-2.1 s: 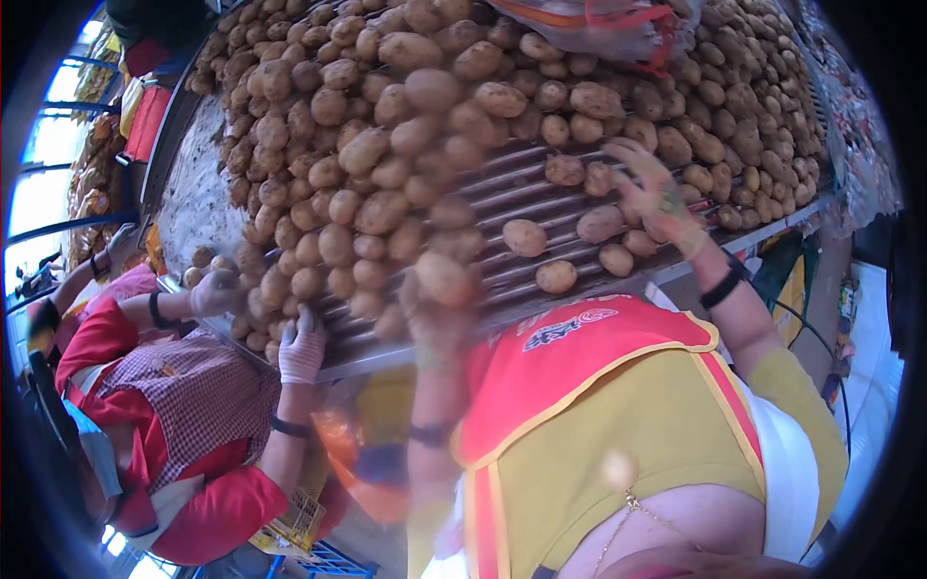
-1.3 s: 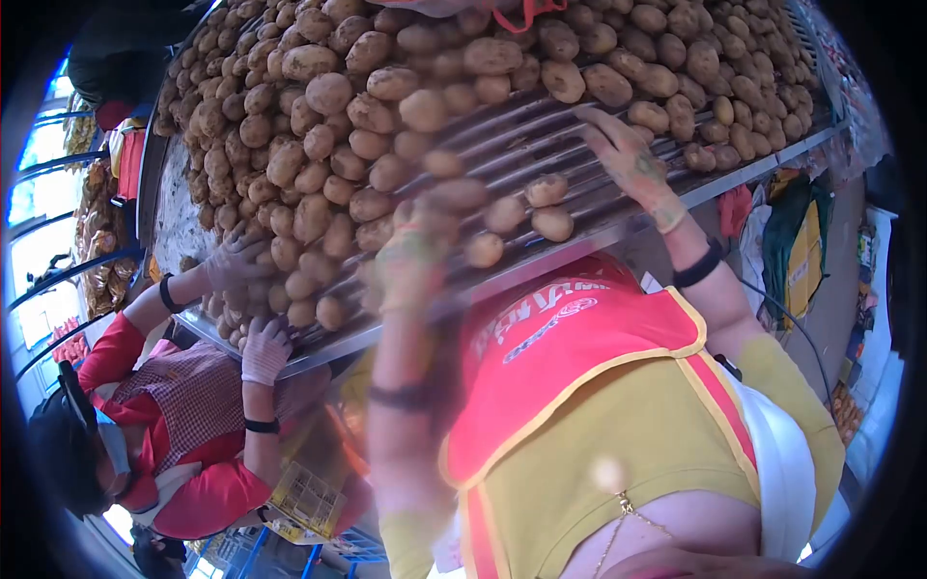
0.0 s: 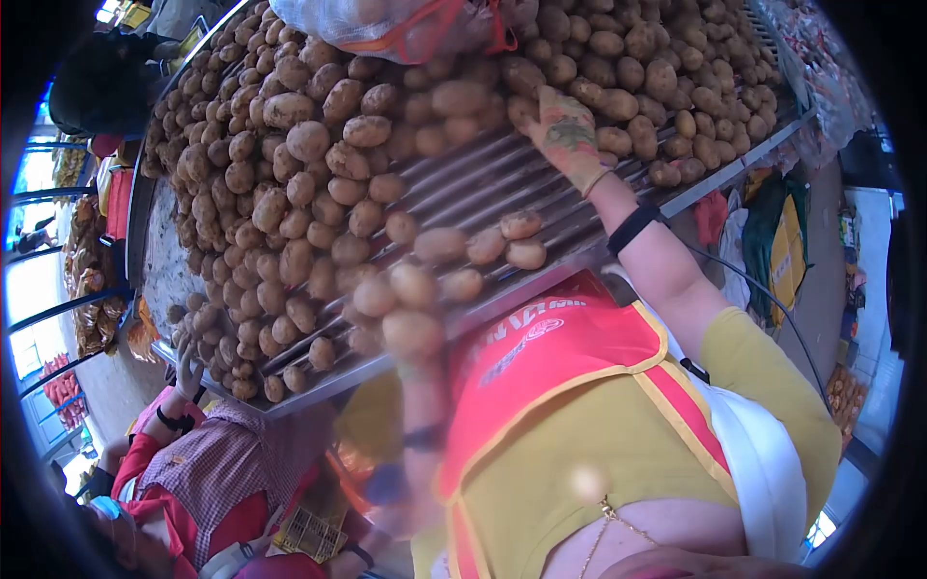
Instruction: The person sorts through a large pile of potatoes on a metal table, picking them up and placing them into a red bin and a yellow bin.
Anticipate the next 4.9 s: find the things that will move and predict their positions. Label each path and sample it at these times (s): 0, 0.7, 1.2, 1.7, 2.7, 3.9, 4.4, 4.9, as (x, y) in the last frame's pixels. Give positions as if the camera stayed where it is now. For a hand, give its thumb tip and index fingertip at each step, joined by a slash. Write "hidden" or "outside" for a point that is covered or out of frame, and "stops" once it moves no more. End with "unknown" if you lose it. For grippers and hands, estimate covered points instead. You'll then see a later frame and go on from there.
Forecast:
large oval potato: (411, 334) (424, 364) (449, 425) (524, 487) hidden hidden hidden hidden
small pale potato: (374, 297) (387, 324) (404, 410) (500, 503) hidden hidden hidden hidden
pale oval potato: (414, 285) (428, 314) (427, 391) (496, 479) hidden hidden hidden hidden
large round potato: (524, 113) (485, 207) (434, 325) (462, 386) (368, 385) hidden hidden hidden
smooth round potato: hidden hidden hidden hidden hidden hidden (274, 280) (301, 307)
left hand: (364, 309)/(379, 276) (362, 336)/(391, 301) (407, 434)/(409, 394) (497, 501)/(494, 493) (334, 400)/(347, 359) (294, 266)/(296, 232) (249, 286)/(272, 259) (279, 284)/(289, 280)
right hand: (509, 129)/(522, 117) (494, 162)/(455, 197) (434, 326)/(409, 310) (473, 402)/(429, 366) (355, 339)/(349, 335) (422, 320)/(422, 314) (333, 236)/(319, 208) (272, 195)/(245, 186)

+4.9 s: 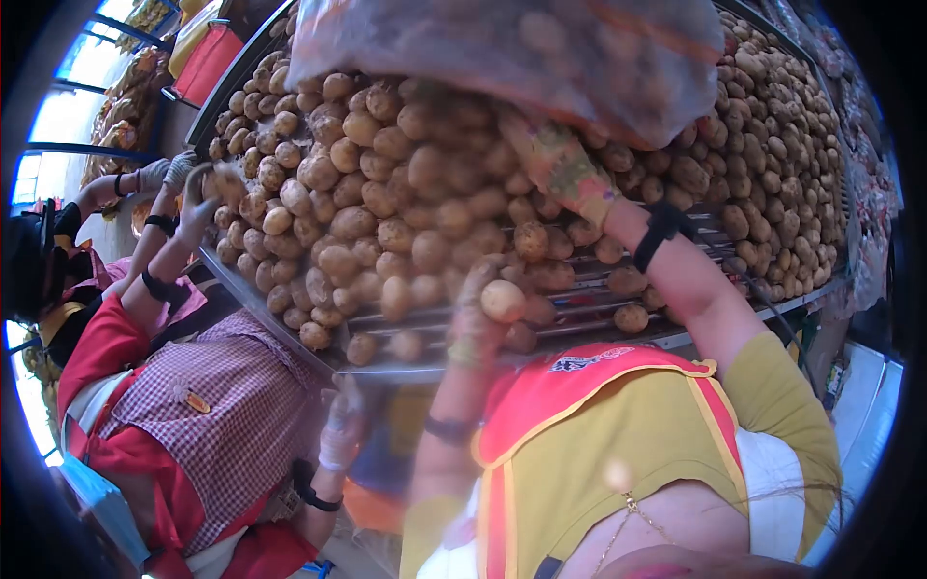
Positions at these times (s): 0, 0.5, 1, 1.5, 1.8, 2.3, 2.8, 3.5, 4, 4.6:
smooth round potato: (503, 301) (517, 341) (546, 384) (509, 443) (441, 469) hidden hidden hidden hidden hidden
large tan potato: hidden hidden (564, 340) (516, 400) (414, 448) hidden hidden hidden hidden hidden
small oblong potato: hidden hidden hidden hidden hidden hidden hidden (583, 133) (684, 207) (625, 252)
left hand: (482, 263)/(494, 263) (501, 309)/(511, 294) (526, 337)/(562, 316) (473, 415)/(513, 370) (396, 461)/(413, 434) (474, 347)/(470, 336) (529, 124)/(501, 98) (535, 8)/outside (551, 171)/(554, 147) (560, 139)/(533, 130)
right hand: (524, 165)/(500, 135) (535, 199)/(507, 168) (573, 368)/(546, 305) (574, 288)/(553, 264) (609, 264)/(598, 246) (630, 278)/(621, 256) (614, 127)/(607, 101) (573, 158)/(582, 103) (712, 176)/(690, 168) (622, 212)/(599, 196)

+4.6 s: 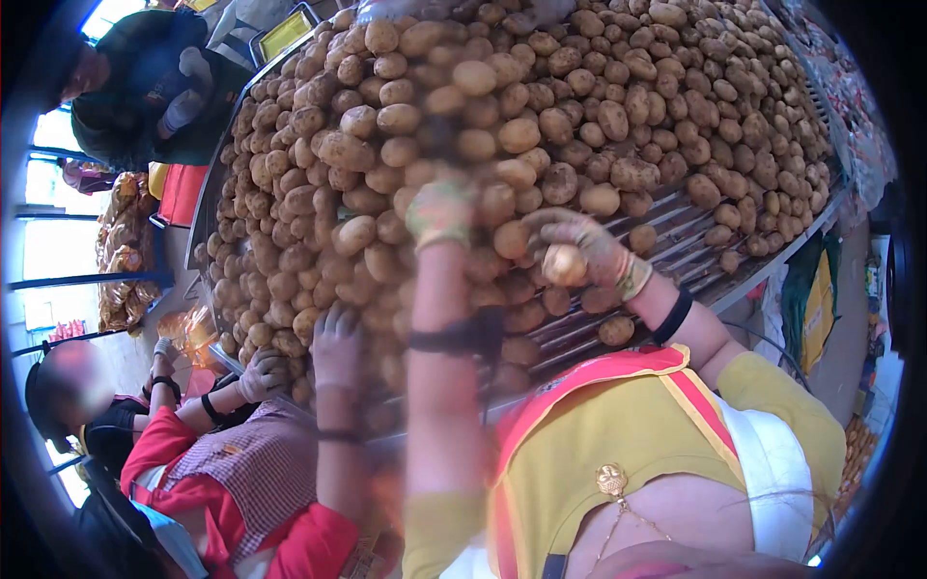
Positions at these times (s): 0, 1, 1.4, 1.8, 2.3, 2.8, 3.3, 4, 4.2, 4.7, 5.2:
small oblong potato: (565, 265) (450, 272) (458, 277) hidden hidden hidden hidden hidden hidden hidden hidden
round yellow potato: hidden (480, 88) (520, 253) (481, 358) (463, 476) hidden hidden hidden hidden hidden hidden
oval yellow potato: hidden hidden (571, 291) (524, 384) (479, 496) hidden hidden hidden hidden hidden hidden
left hand: (476, 183)/(453, 183) (458, 297)/(430, 249) (445, 289)/(483, 259) (454, 375)/(514, 325) (452, 502)/(458, 481) (618, 305)/(615, 272) (661, 203)/(653, 186) (646, 311)/(623, 290) (653, 308)/(631, 287) (682, 258)/(676, 230) (718, 240)/(695, 217)
right hand: (548, 230)/(526, 221) (476, 95)/(469, 82) (554, 217)/(516, 241) (522, 339)/(512, 327) (550, 354)/(537, 345) (663, 343)/(651, 334) (753, 223)/(749, 205) (743, 182)/(741, 151) (705, 206)/(706, 173) (764, 228)/(758, 210) (797, 205)/(803, 192)

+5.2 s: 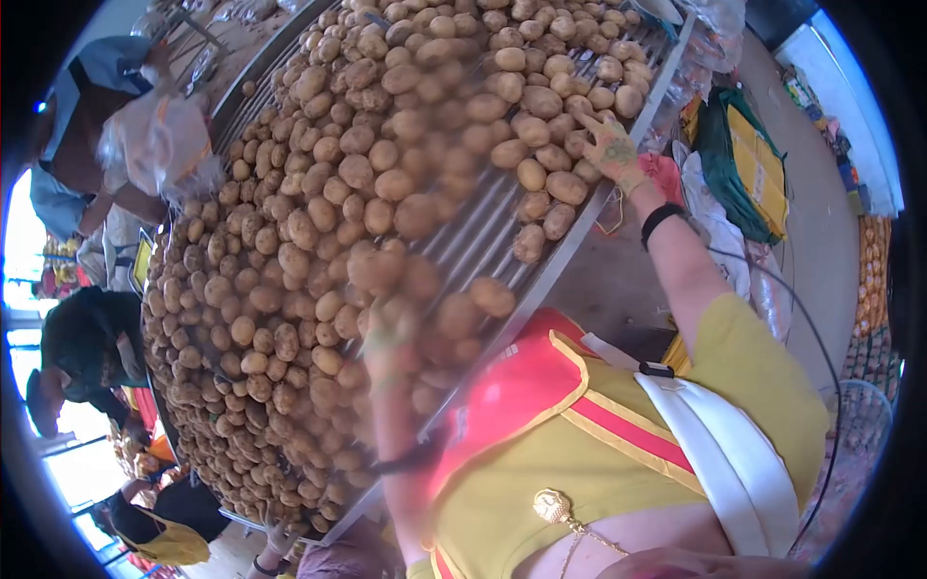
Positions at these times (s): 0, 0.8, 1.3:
left hand: (409, 310)/(386, 297) (359, 411)/(372, 385) (350, 407)/(361, 385)
right hand: (572, 138)/(579, 110) (608, 102)/(614, 88) (570, 155)/(572, 144)

